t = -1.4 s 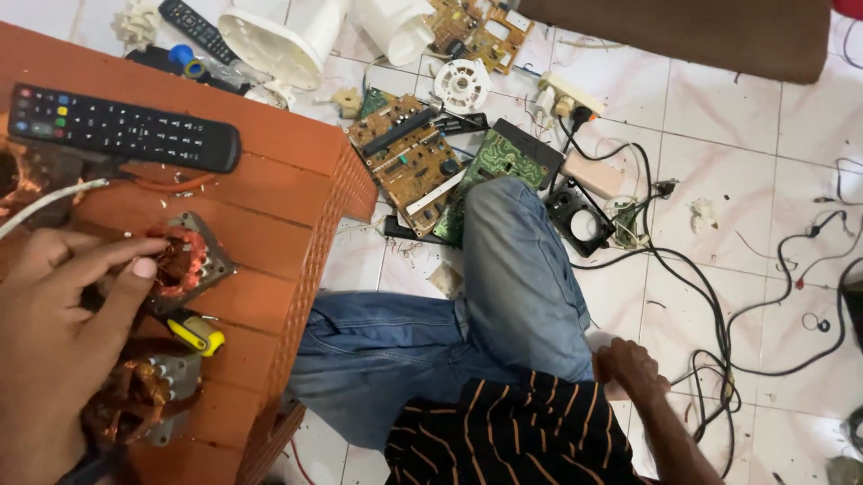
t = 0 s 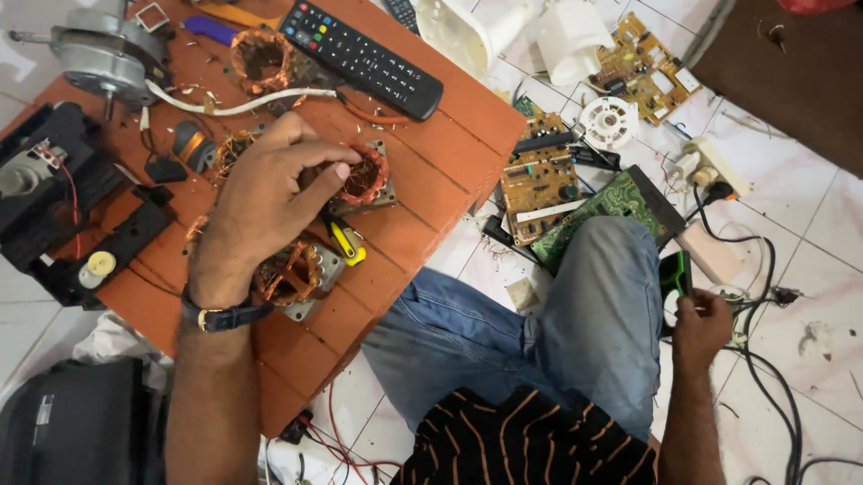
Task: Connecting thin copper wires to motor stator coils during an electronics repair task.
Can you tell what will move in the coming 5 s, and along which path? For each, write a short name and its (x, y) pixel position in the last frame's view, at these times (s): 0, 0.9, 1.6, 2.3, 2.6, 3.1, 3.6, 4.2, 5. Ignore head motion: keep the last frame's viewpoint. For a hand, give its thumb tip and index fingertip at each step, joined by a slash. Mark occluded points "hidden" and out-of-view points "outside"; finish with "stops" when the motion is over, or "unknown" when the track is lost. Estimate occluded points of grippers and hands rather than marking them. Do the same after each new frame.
black and green speaker front panel: (676, 286) (551, 250) (484, 296) (506, 302) stops
large brown circuit board with green underside: (539, 175) (539, 175) (539, 175) (544, 171) (542, 172) (554, 164) (615, 223) (627, 237) (605, 237)
right hand: (686, 302)/(696, 297) (559, 254)/(559, 249) (493, 313)/(499, 294) (518, 234)/(526, 216) (518, 228)/(528, 219) (543, 208)/(544, 192) (661, 204)/(649, 196) (673, 212)/(657, 205) (653, 205)/(638, 192)

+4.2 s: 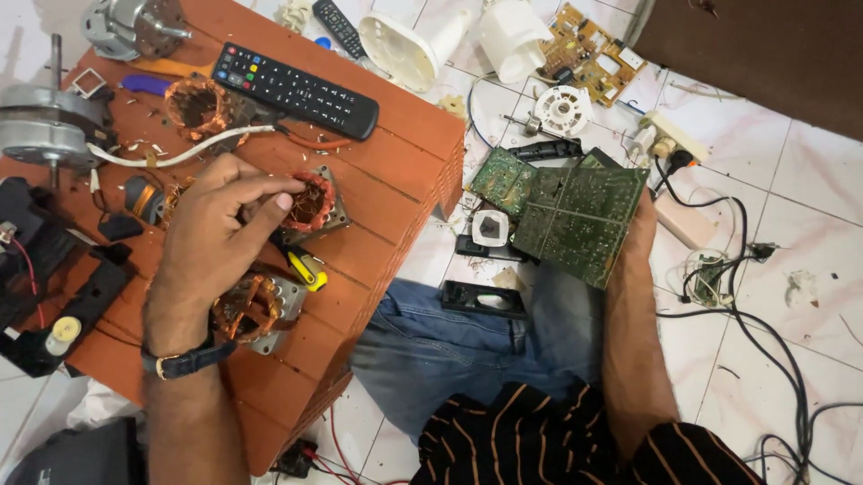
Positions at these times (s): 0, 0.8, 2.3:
large brown circuit board with green underside: (581, 216) (561, 217) (562, 216)
right hand: (623, 184)/(607, 180) (601, 181)/(585, 171) (593, 196)/(579, 197)

